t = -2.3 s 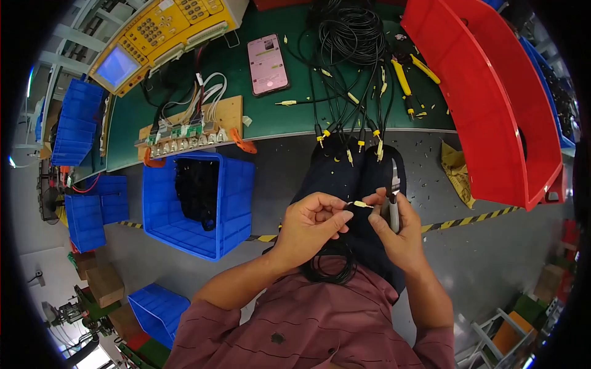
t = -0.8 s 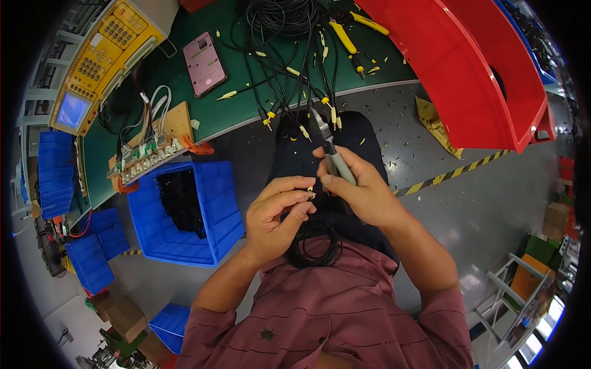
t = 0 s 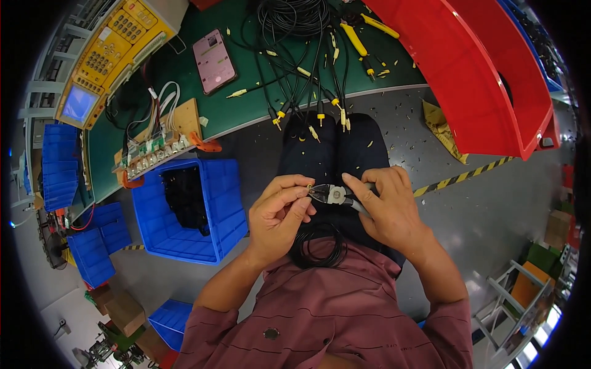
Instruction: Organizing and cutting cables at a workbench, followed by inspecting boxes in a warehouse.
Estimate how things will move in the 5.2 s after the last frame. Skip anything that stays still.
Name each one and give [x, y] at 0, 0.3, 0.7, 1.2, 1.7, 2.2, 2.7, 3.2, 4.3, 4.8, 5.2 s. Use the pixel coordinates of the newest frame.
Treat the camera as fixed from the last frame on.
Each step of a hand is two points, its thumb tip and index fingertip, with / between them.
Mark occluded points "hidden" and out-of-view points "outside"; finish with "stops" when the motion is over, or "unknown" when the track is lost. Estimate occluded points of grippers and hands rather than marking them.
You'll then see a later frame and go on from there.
grey-handled cutting pliers: [349, 198] [350, 198] [358, 195] [353, 197] [373, 174] [346, 158] [353, 176] [352, 161] [347, 196] [346, 199] [351, 194]
coiled black cable with cream plug: [307, 191] [308, 191] [309, 188] [309, 189] [318, 187] [314, 185] [316, 189] [325, 192] [304, 188] [304, 190] [301, 180]
left hand: [304, 199]/[310, 191] [304, 200]/[311, 192] [308, 198]/[311, 190] [308, 200]/[310, 192] [314, 201]/[315, 192] [306, 195]/[314, 190] [303, 191]/[316, 191] [316, 201]/[324, 202] [301, 196]/[311, 187] [301, 197]/[310, 188] [293, 190]/[302, 184]
right hand: [369, 206]/[350, 176] [372, 203]/[353, 178] [377, 202]/[361, 175] [377, 202]/[358, 177] [365, 199]/[360, 174] [329, 179]/[328, 154] [330, 207]/[336, 168] [337, 182]/[333, 157] [368, 206]/[350, 174] [368, 207]/[351, 184] [370, 206]/[355, 176]

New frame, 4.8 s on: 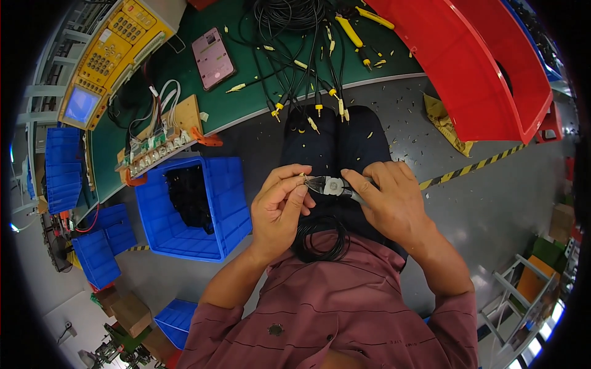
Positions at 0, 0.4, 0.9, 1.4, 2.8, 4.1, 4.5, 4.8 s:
grey-handled cutting pliers: [346, 188] [351, 183] [342, 186] [352, 182] [383, 175] [355, 143] [357, 143] [367, 143]
coiled black cable with cream plug: [304, 180] [300, 170] [277, 179] [290, 170] [311, 169] [340, 179] stops
left hand: [301, 187]/[310, 177] [292, 180]/[302, 175] [298, 186]/[296, 178] [294, 179]/[297, 177] [317, 191]/[319, 175] [338, 197]/[341, 189] [334, 197]/[339, 188] [335, 195]/[336, 193]
right hand: [369, 196]/[351, 172] [370, 195]/[354, 165] [359, 198]/[343, 168] [369, 197]/[353, 167] [382, 186]/[382, 158] [342, 160]/[335, 147] [343, 161]/[336, 145] [350, 168]/[346, 146]

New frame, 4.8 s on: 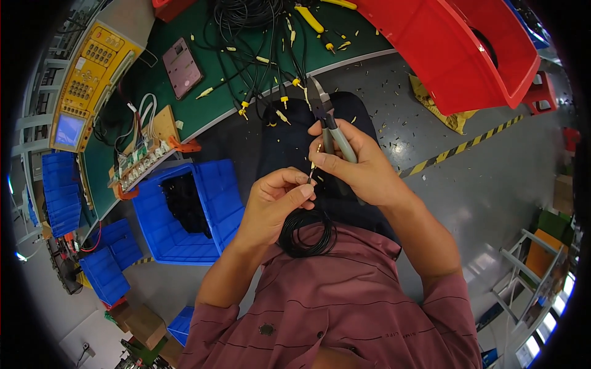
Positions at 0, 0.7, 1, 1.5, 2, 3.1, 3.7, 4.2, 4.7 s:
grey-handled cutting pliers: [332, 129] [344, 177] [342, 178] [352, 176] [340, 176] [339, 140] [326, 139] [344, 154] [345, 172]
coiled black cable with cream plug: [311, 173] [302, 167] [299, 167] [300, 166] [296, 164] [308, 172] [307, 171] [299, 165] [300, 164]
left hand: [307, 187]/[309, 185] [303, 186]/[304, 179] [302, 185]/[301, 177] [300, 184]/[300, 176] [296, 181]/[298, 172] [305, 190]/[308, 183] [302, 193]/[309, 184] [299, 183]/[305, 173] [301, 184]/[306, 173]
right hand: [317, 158]/[312, 136] [362, 181]/[343, 154] [364, 183]/[342, 156] [365, 185]/[348, 161] [362, 182]/[341, 153] [320, 173]/[319, 145] [309, 172]/[306, 149] [351, 167]/[341, 138] [370, 176]/[343, 145]

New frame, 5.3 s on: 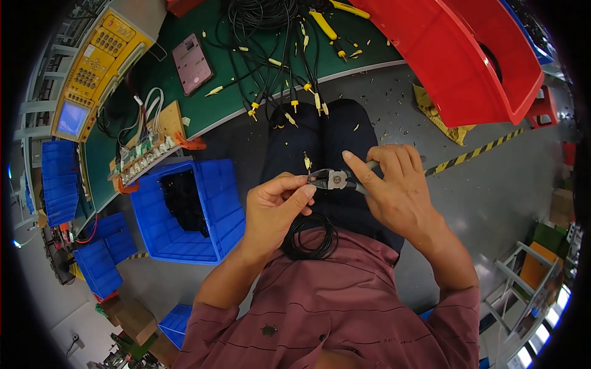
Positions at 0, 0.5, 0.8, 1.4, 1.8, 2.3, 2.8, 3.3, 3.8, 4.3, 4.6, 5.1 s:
grey-handled cutting pliers: [351, 181] [364, 171] [365, 162] [377, 108] [362, 29] [362, 34] stops
coiled black cable with cream plug: [308, 171] [302, 163] [300, 157] [300, 161] [285, 159] [269, 152] [256, 111] [255, 78] [258, 73] stops
black cable with yellow plug: [307, 87] [307, 87] [307, 87] [307, 87] [307, 87] [280, 81] [255, 76] [256, 65] stops
left hand: [309, 191]/[312, 179] [308, 185]/[307, 166] [309, 185]/[306, 159] [306, 185]/[304, 153] [290, 174]/[294, 150] [275, 163]/[273, 142] [264, 120]/[259, 104] [264, 82]/[260, 70] [269, 78]/[266, 66] stops
right hand: [375, 181]/[352, 154] [368, 185]/[356, 159] [359, 184]/[351, 164] [370, 128]/[373, 99] [356, 34]/[361, 16] [286, 79]/[278, 72] [269, 81]/[267, 72] [268, 66]/[263, 64] [272, 66]/[267, 65] stops

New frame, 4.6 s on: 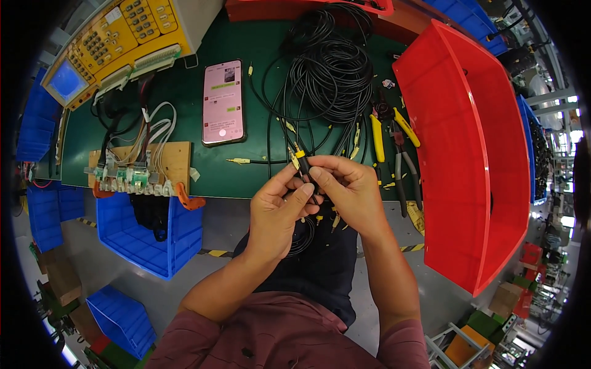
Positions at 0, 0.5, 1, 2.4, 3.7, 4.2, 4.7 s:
grey-handled cutting pliers: [402, 155] [402, 155] [402, 155] [400, 154] [387, 241] [363, 288] [350, 289]
coiled black cable with cream plug: [297, 170] [298, 171] [298, 171] [297, 185] [306, 305] [327, 281] [327, 287]
black cable with yellow plug: [303, 161] [303, 161] [303, 162] [299, 224] stops
left hand: [309, 187]/[305, 163] [310, 189]/[307, 163] [310, 188]/[306, 162] [303, 206]/[300, 184] [294, 319]/[296, 317] [322, 295]/[326, 290] [322, 300]/[324, 297]
right hand: [316, 172]/[309, 163] [317, 172]/[310, 164] [317, 172]/[310, 162] [397, 163]/[406, 150] [375, 268]/[381, 255] [379, 306]/[385, 295] [369, 306]/[376, 294]

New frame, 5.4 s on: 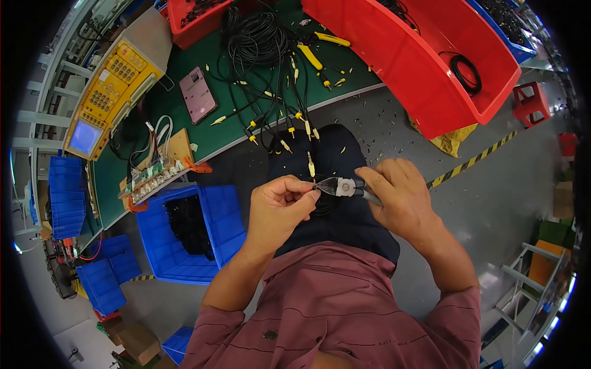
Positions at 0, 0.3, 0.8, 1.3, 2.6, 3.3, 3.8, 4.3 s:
left hand: [315, 195]/[314, 188] [314, 190]/[315, 185] [313, 194]/[315, 188] [311, 189]/[312, 181] [307, 186]/[311, 180] [308, 195]/[311, 188] stops

